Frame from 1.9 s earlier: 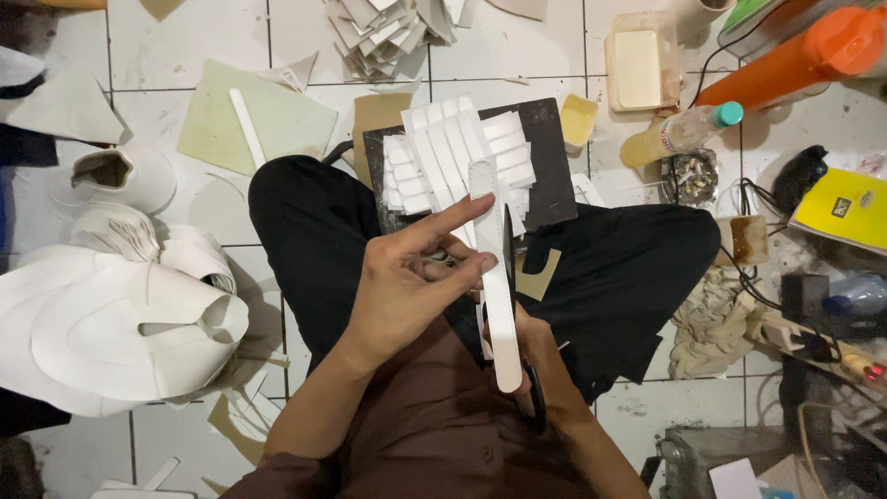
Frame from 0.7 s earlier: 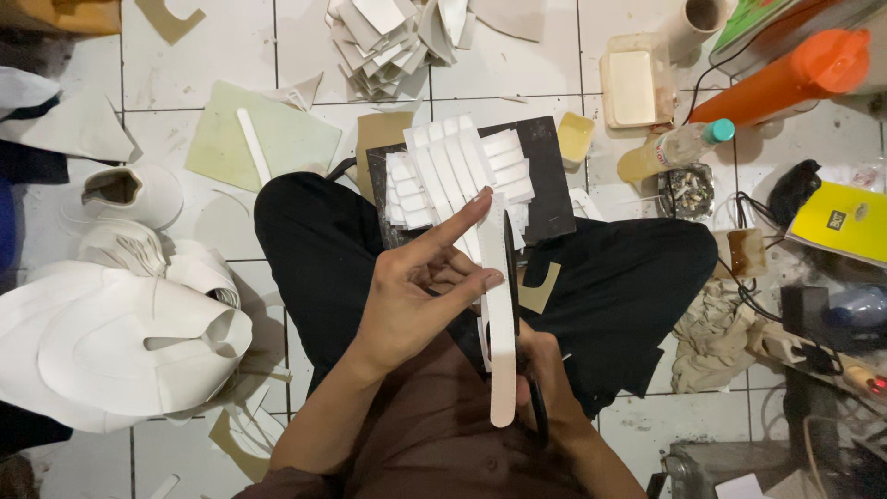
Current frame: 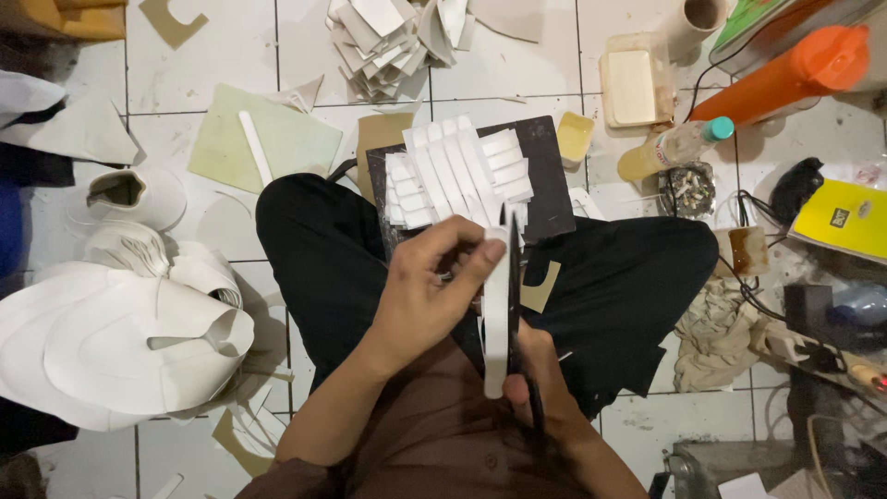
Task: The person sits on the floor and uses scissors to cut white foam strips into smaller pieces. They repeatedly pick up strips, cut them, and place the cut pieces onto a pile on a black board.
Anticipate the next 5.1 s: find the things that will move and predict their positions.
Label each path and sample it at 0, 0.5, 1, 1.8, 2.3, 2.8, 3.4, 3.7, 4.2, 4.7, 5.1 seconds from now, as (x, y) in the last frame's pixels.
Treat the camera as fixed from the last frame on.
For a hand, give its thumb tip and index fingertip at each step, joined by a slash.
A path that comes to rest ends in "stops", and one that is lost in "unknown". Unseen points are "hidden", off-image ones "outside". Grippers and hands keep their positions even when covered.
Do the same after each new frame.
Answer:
large black scissors: (516, 319) (517, 321) (521, 310) (519, 334) (520, 349) (584, 245) (622, 266) (574, 277) (544, 283) (674, 286) (672, 284)
narrow white foam strip: (495, 308) (472, 319) (484, 275) (453, 273) (428, 275) (473, 311) (253, 152) stops
white two-strip foam piece: hidden hidden (487, 309) (487, 309) (487, 309) (487, 309) (487, 309) (487, 309) (496, 341) (571, 357) (571, 352)
left hand: (499, 249)/(488, 263) (500, 260)/(484, 279) (507, 264)/(502, 271) (485, 276)/(487, 280) (462, 289)/(455, 298) (444, 326)/(453, 321) (259, 167)/(246, 167) (225, 145)/(208, 142) (468, 236)/(473, 205) (467, 232)/(470, 227) (488, 254)/(480, 237)
right hand: (524, 391)/(472, 299) (547, 394)/(502, 364) (536, 379)/(501, 351) (532, 384)/(499, 358) (525, 383)/(527, 379) (516, 297)/(545, 279) (575, 284)/(584, 289) (537, 297)/(565, 297) (514, 322)/(533, 306) (592, 310)/(621, 313) (595, 305)/(622, 308)

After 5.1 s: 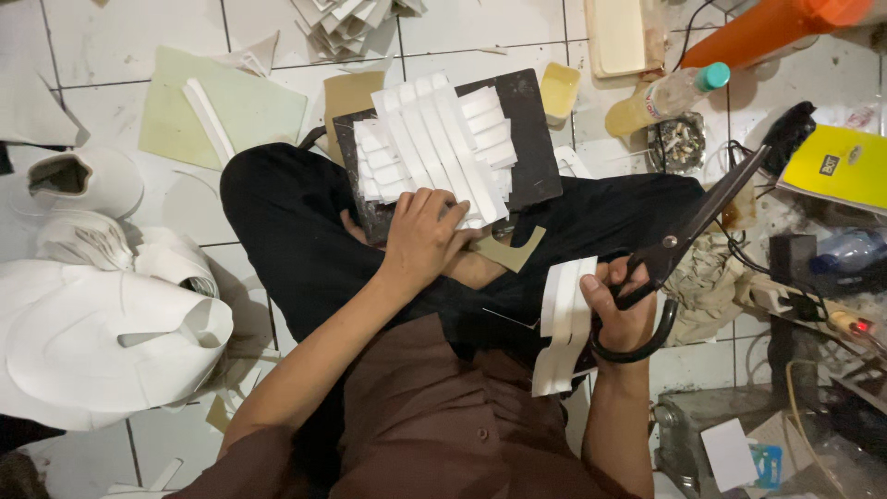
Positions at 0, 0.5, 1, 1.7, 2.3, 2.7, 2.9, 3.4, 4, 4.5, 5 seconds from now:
large black scissors: (668, 249) (682, 257) (693, 223) (587, 234) (505, 314) (522, 315) (534, 319) (580, 240) (498, 319) (506, 327) (509, 322)
white two-strip foam piece: (565, 324) (576, 319) (533, 280) (410, 176) (357, 143) (411, 160) (446, 164) (460, 210) (389, 163) (427, 175) (427, 178)
left hand: (475, 227)/(467, 208) (441, 209)/(442, 204) (505, 326)/(503, 258) (439, 219)/(416, 180) (432, 216)/(361, 154) (476, 233)/(410, 173) (503, 242)/(452, 171) (476, 246)/(425, 186) (447, 243)/(423, 170) (471, 260)/(462, 191) (475, 251)/(458, 179)
right hand: (588, 274)/(616, 276) (606, 273)/(632, 279) (564, 233)/(609, 239) (526, 273)/(548, 268) (502, 336)/(477, 325) (524, 370)/(508, 339) (517, 366)/(515, 346) (498, 293)/(525, 267) (489, 350)/(465, 318) (543, 397)/(479, 353) (470, 345)/(487, 336)

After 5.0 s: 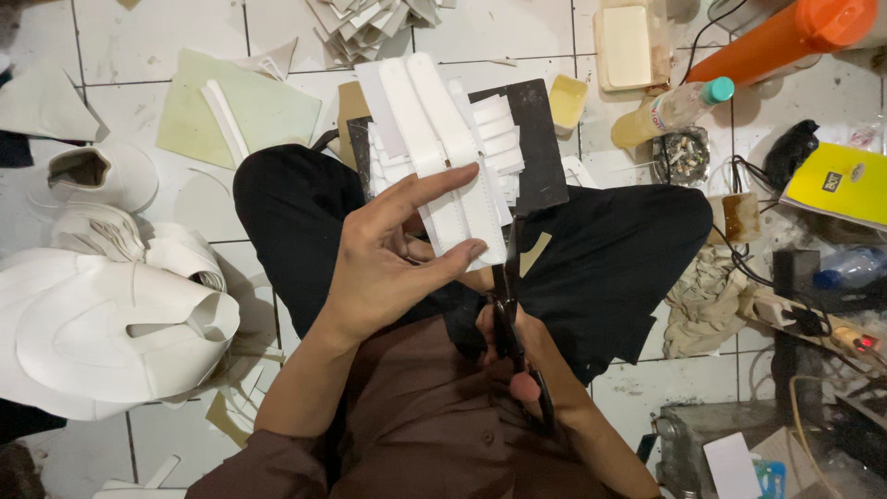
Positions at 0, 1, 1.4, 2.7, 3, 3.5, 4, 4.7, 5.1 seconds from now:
large black scissors: (511, 322) (514, 322) (516, 322) (509, 348) (576, 260) (523, 308) (519, 297) (528, 297) (526, 301)
white two-strip foam piece: (441, 164) (454, 175) (452, 176) (443, 183) (483, 225) (472, 258) (476, 271) (486, 300) (484, 300)
left hand: (483, 243)/(468, 172) (486, 258)/(480, 187) (488, 262)/(481, 190) (472, 250)/(447, 173) (497, 279)/(476, 206) (480, 254)/(462, 183) (488, 269)/(473, 197) (496, 295)/(486, 224) (499, 302)/(488, 224)
right hand: (473, 343)/(489, 335) (514, 361)/(501, 350) (532, 382)/(496, 359) (514, 373)/(501, 368) (505, 322)/(516, 303) (493, 310)/(483, 281) (496, 318)/(485, 302) (515, 360)/(500, 316) (494, 330)/(486, 331)

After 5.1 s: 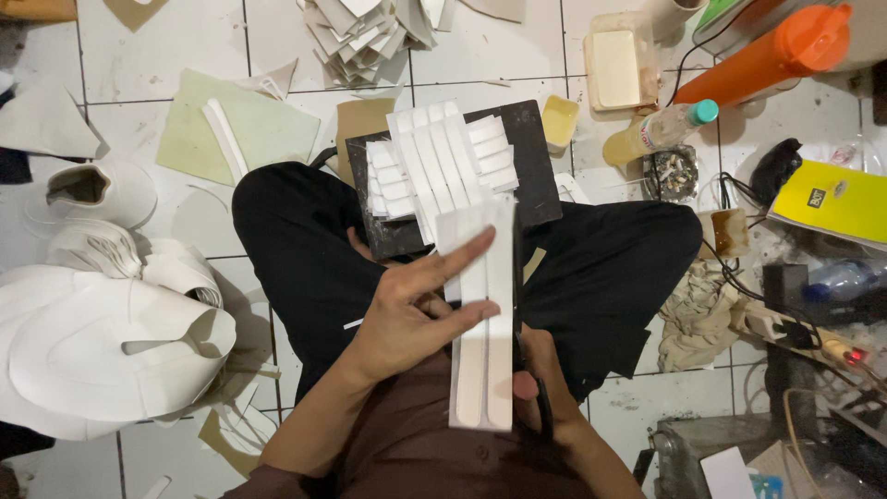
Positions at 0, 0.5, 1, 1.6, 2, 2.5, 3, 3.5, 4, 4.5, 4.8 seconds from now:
large black scissors: (523, 316) (521, 323) (521, 323) (524, 320) (516, 332) (519, 351) (510, 310) (506, 313) (508, 322) stops
white two-strip foam piece: (481, 316) (480, 306) (471, 309) (475, 278) (461, 270) (448, 262) (457, 167) (464, 154) (471, 176) (472, 166) (474, 174)
left hand: (495, 317)/(485, 242) (499, 304)/(438, 196) (506, 270)/(494, 278) (504, 270)/(491, 268) (489, 293)/(475, 249) (479, 296)/(491, 177) (493, 235)/(466, 192) (489, 249)/(467, 196) (494, 257)/(466, 200) (488, 260)/(473, 200) (483, 255)/(470, 181)
right hand: (491, 345)/(483, 346) (537, 389)/(482, 350) (536, 341)/(534, 316) (550, 392)/(485, 335) (500, 336)/(495, 359) (553, 399)/(514, 388) (527, 368)/(478, 344) (524, 369)/(472, 336) (521, 379)/(466, 319) (537, 385)/(489, 359) (527, 387)/(494, 365)

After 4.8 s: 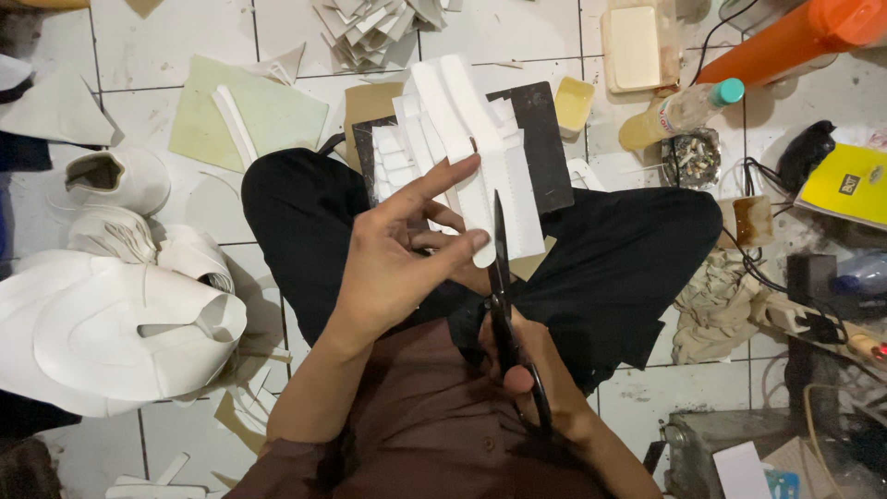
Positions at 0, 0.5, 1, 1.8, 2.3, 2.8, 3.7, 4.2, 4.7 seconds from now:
white two-strip foam piece: (478, 159) (489, 166) (490, 173) (487, 191) (485, 208) (489, 221) (493, 241) (489, 243) (484, 260)
left hand: (487, 243)/(474, 167) (491, 255)/(483, 178) (476, 239)/(466, 172) (472, 226)/(461, 167) (478, 241)/(467, 183) (485, 250)/(473, 185) (483, 243)/(469, 194) (483, 252)/(466, 193) (474, 242)/(464, 188)
right hand: (529, 379)/(498, 355) (528, 379)/(488, 357) (530, 381)/(475, 353) (527, 383)/(473, 355) (523, 377)/(488, 361) (521, 375)/(482, 357) (520, 347)/(473, 326) (517, 364)/(485, 345) (553, 379)/(460, 320)

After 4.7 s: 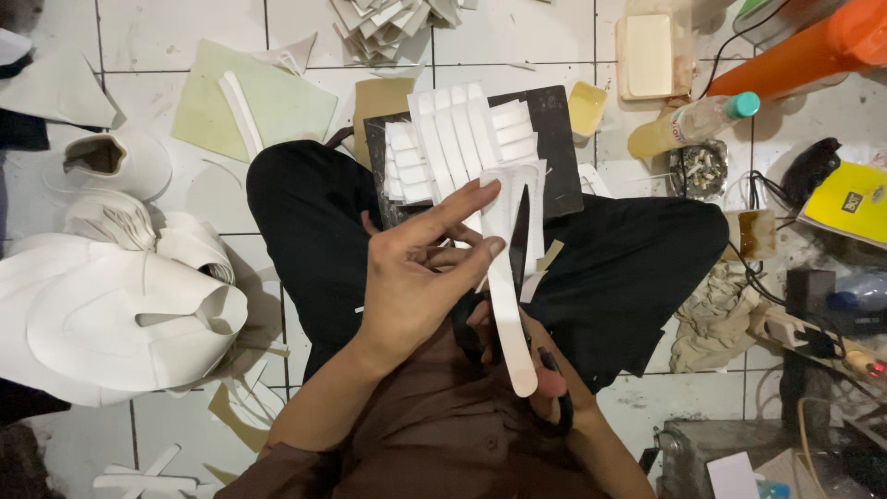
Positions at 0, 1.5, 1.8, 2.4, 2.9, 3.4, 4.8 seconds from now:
large black scissors: (524, 308) (524, 309) (517, 302) (503, 295) (507, 303) (511, 309) (575, 271)
white two-strip foam piece: (506, 263) (502, 308) (474, 287) (471, 246) (459, 257) (456, 263) (431, 219)
left hand: (496, 244)/(489, 189) (505, 261)/(479, 193) (496, 239)/(487, 246) (485, 238)/(483, 248) (485, 248)/(492, 245) (487, 258)/(489, 264) (417, 209)/(412, 195)
right hand: (571, 387)/(471, 321) (531, 385)/(493, 351) (531, 372)/(497, 344) (521, 367)/(488, 331) (491, 359)/(483, 330) (496, 356)/(486, 330) (553, 315)/(583, 256)

